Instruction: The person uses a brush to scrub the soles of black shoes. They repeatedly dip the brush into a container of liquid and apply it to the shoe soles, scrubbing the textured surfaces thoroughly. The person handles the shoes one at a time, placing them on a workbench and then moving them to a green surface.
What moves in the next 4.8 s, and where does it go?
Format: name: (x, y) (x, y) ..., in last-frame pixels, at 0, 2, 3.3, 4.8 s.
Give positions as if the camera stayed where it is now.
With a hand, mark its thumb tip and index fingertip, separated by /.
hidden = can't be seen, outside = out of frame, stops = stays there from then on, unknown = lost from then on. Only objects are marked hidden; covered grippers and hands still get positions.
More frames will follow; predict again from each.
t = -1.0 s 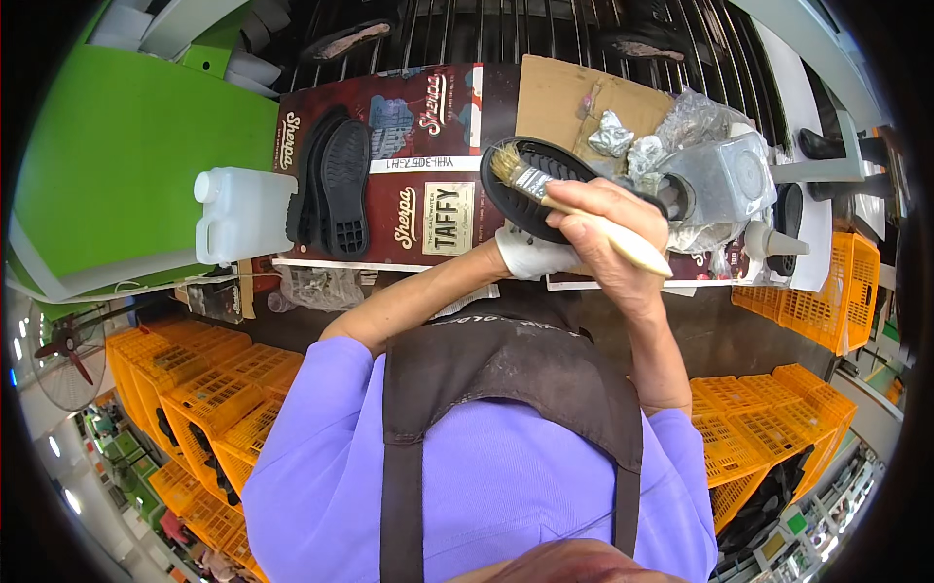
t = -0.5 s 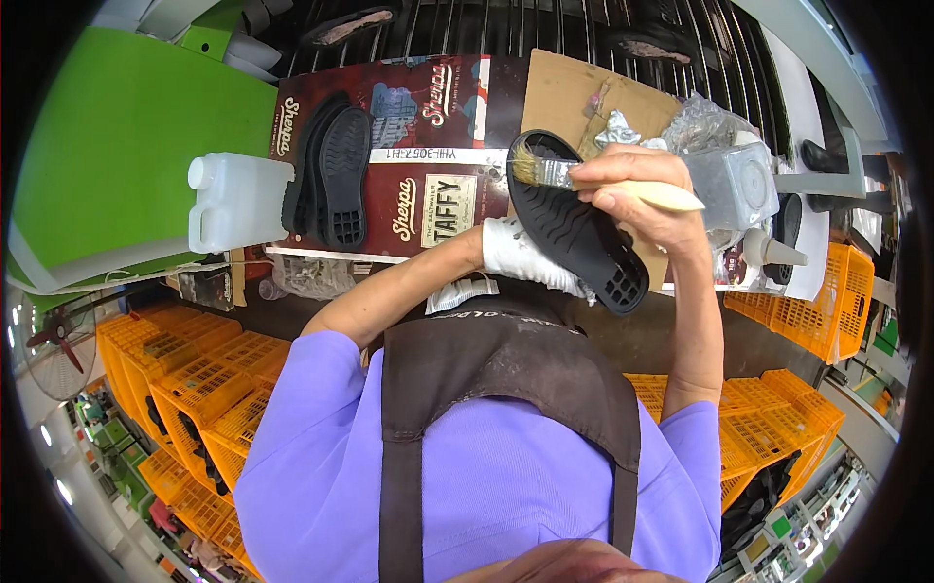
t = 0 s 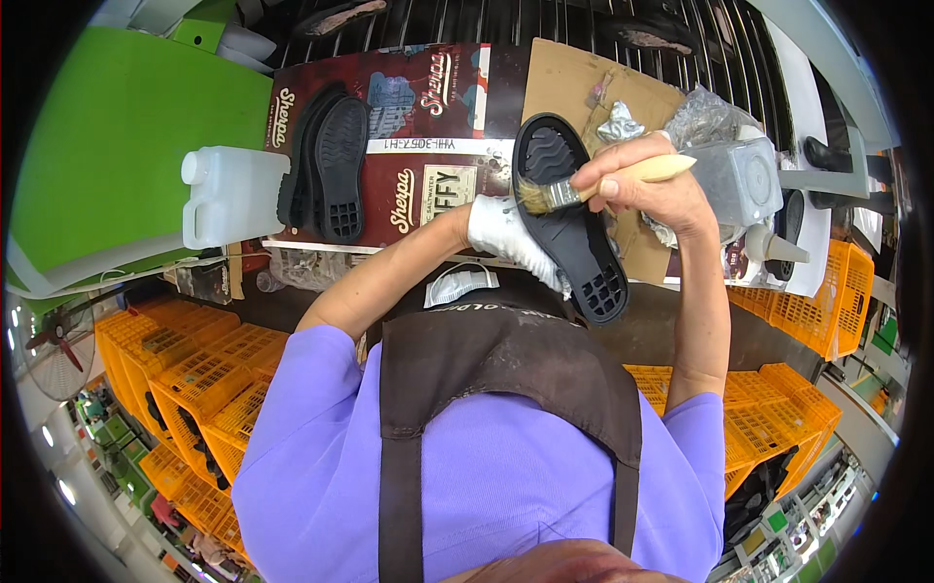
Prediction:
wooden-handled brush: (606, 184) (568, 218) (650, 194) (538, 192)
black rubber shoe sole: (569, 222) (529, 169) (531, 189) (528, 212)
left hand: (558, 292)/(604, 242) (478, 109)/(546, 138) (513, 139)/(550, 179) (566, 237)/(580, 208)
right hand: (599, 188)/(581, 183) (556, 203)/(534, 207) (648, 208)/(632, 192) (518, 203)/(507, 190)

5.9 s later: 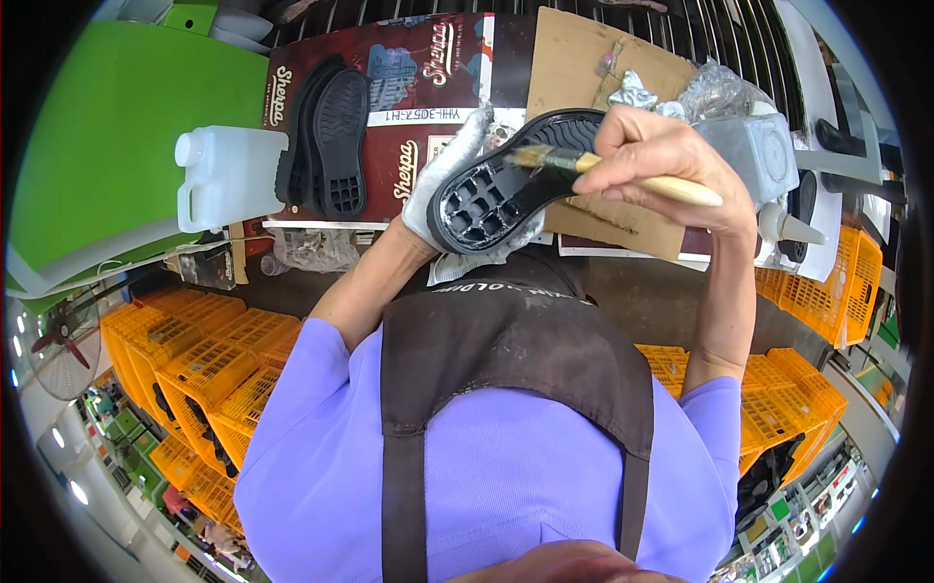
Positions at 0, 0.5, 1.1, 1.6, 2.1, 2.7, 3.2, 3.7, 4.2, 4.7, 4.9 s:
wooden-handled brush: (616, 173) (640, 144) (622, 118) (644, 113) (571, 216) (608, 184) (615, 159) (619, 182) (635, 163) (626, 175) (617, 199)
black rubber shoe sole: (525, 175) (529, 179) (549, 186) (538, 160) (522, 152) (518, 148) (523, 125) (493, 95) (457, 178) (505, 208) (506, 203)
left hand: (472, 112)/(546, 145) (480, 113)/(549, 147) (531, 179)/(548, 122) (512, 160)/(533, 143) (476, 111)/(538, 124) (477, 110)/(533, 115) (485, 130)/(511, 118) (527, 147)/(501, 86) (523, 194)/(522, 125) (505, 151)/(527, 133) (503, 148)/(526, 132)
right hand: (609, 201)/(588, 186) (628, 151)/(615, 139) (600, 113)/(604, 111) (623, 94)/(612, 107) (564, 241)/(541, 232) (590, 190)/(574, 183) (590, 151)/(582, 145) (584, 178)/(588, 179) (601, 150)/(604, 154) (586, 153)/(582, 170) (576, 179)/(571, 194)

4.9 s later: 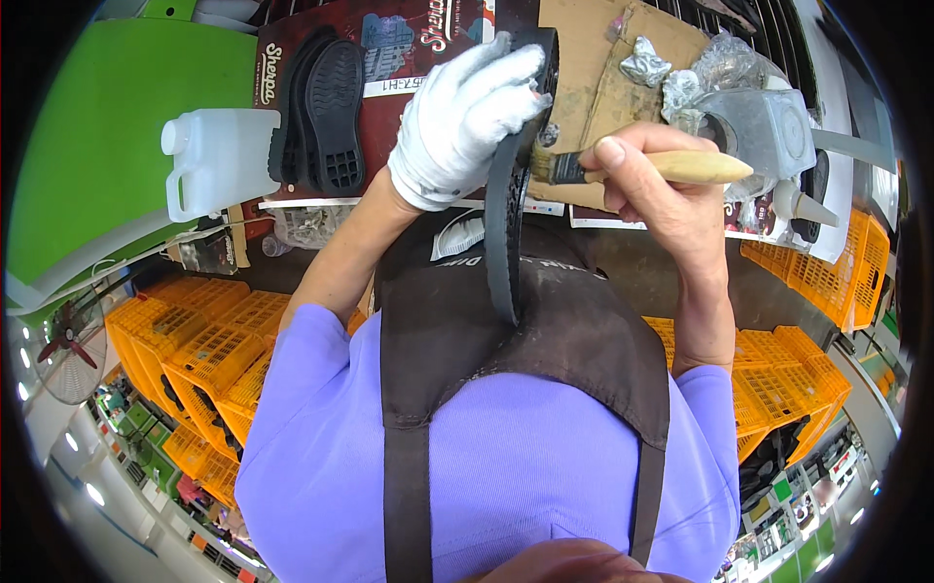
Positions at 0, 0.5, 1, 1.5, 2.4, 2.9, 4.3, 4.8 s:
wooden-handled brush: (639, 168) (661, 156) (646, 180) (658, 145) (638, 101) (727, 115) (686, 145) (762, 186)
black rubber shoe sole: (515, 172) (504, 148) (506, 136) (504, 84) (519, 104) (522, 97) hidden hidden
black rubber shoe sole: (334, 114) (334, 114) (334, 114) (334, 114) (334, 114) (334, 114) (334, 102) (357, 93)
left hand: (510, 113)/(537, 95) (500, 92)/(522, 74) (500, 76)/(514, 53) (419, 58)/(527, 75) (466, 80)/(536, 93) (449, 77)/(542, 99) (351, 144)/(310, 128) (371, 131)/(335, 114)
right hand: (595, 145)/(588, 162) (680, 123)/(640, 146) (661, 144)/(624, 177) (663, 150)/(640, 131) (617, 104)/(611, 85) (741, 118)/(724, 104) (695, 141)/(677, 130) (756, 177)/(756, 174)

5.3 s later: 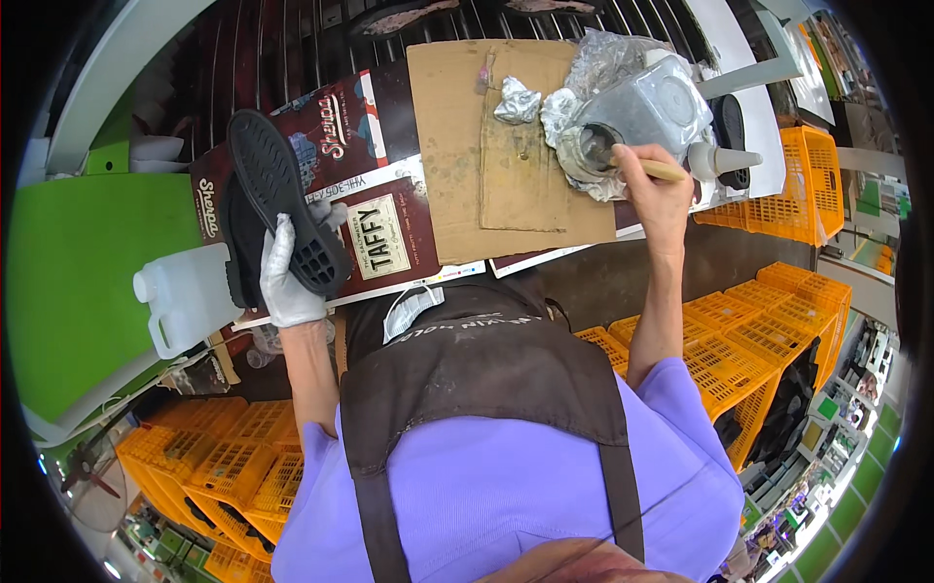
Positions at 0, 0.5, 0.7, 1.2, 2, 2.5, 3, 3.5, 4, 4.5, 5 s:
wooden-handled brush: (642, 165) (659, 172) (641, 179) (668, 172) (551, 187) (548, 180) (531, 194) (474, 223) (469, 220) (501, 168) (526, 124)
black rubber shoe sole: (287, 201) (383, 161) (407, 159) (385, 140) (414, 165) (412, 167) (425, 171) (448, 168) (471, 173) (485, 203) (469, 194)
left hand: (282, 221)/(298, 197) (337, 179)/(400, 154) (370, 188)/(426, 155) (468, 170)/(413, 95) (509, 179)/(480, 101) (503, 183)/(468, 114) (504, 183)/(484, 139) (498, 215)/(494, 187) (511, 236)/(507, 221) (499, 277)/(518, 231) (457, 233)/(488, 192)
right hand: (618, 152)/(621, 154) (642, 158)/(639, 164) (630, 185)/(625, 174) (676, 170)/(669, 164) (524, 241)/(546, 158) (530, 216)/(546, 156) (498, 216)/(522, 166) (448, 248)/(468, 194) (449, 242)/(456, 200) (487, 184)/(487, 162) (514, 131)/(507, 115)

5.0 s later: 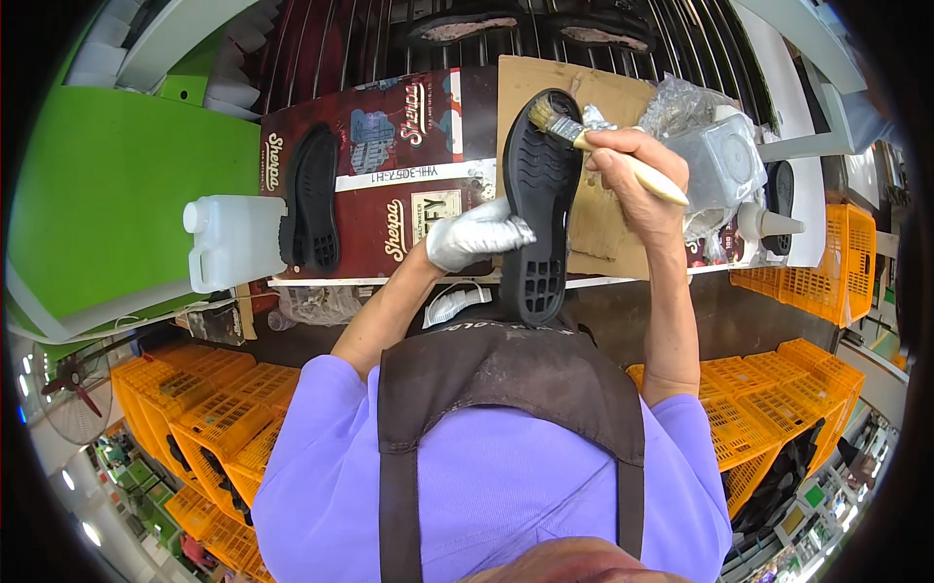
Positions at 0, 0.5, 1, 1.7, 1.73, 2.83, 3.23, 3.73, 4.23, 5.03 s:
wooden-handled brush: (606, 152) (584, 186) (564, 222) (558, 245) (557, 246) (602, 243) (639, 220) (533, 249) (496, 257) (550, 195)
black rubber shoe sole: (540, 204) (527, 192) (507, 166) (519, 202) (518, 207) (516, 237) (449, 172) (493, 196) (516, 199) (540, 237)
left hand: (525, 237)/(555, 207) (481, 180)/(535, 184) (466, 153)/(512, 154) (498, 178)/(531, 167) (500, 185)/(532, 171) (513, 192)/(536, 215) (537, 200)/(511, 134) (535, 221)/(528, 166) (545, 263)/(551, 244) (565, 299)/(579, 258)
right hand: (594, 155)/(590, 140) (571, 196)/(568, 176) (549, 236)/(548, 211) (561, 272)/(547, 238) (562, 274)/(547, 241) (611, 264)/(595, 255) (680, 259)/(641, 198) (518, 273)/(522, 217) (474, 274)/(472, 233) (543, 216)/(522, 202)

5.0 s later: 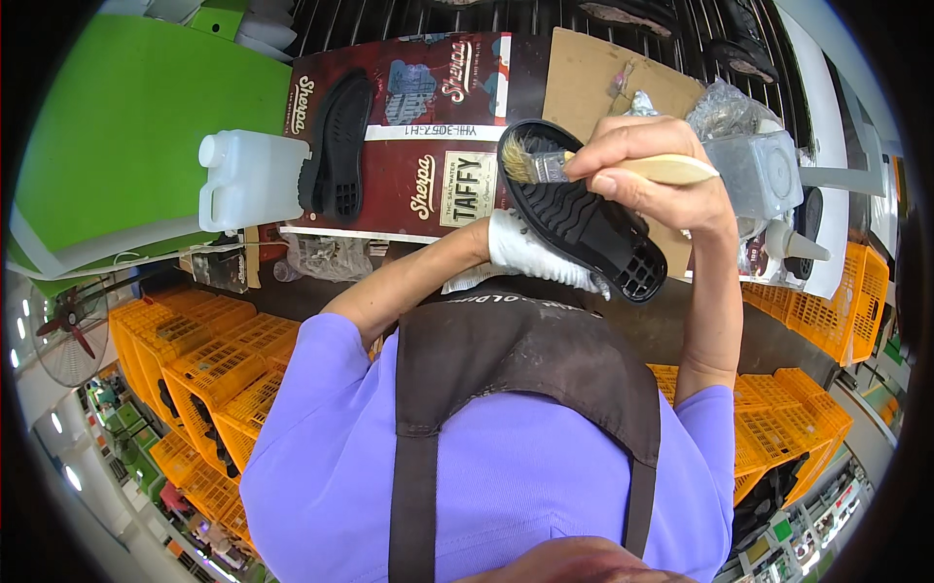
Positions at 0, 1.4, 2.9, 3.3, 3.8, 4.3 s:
wooden-handled brush: (610, 168) (604, 178) (579, 227) (612, 162) (639, 139) (608, 142)
black rubber shoe sole: (581, 213) (540, 169) (530, 153) (535, 167) (544, 169) (528, 168)
left hand: (598, 281)/(617, 242) (476, 125)/(544, 153) (485, 131)/(539, 142) (489, 139)/(542, 151) (525, 174)/(539, 149) (474, 142)/(541, 159)
right hand: (601, 187)/(578, 170) (613, 204)/(589, 184) (568, 239)/(558, 220) (607, 171)/(603, 148) (629, 125)/(615, 132) (600, 152)/(589, 128)

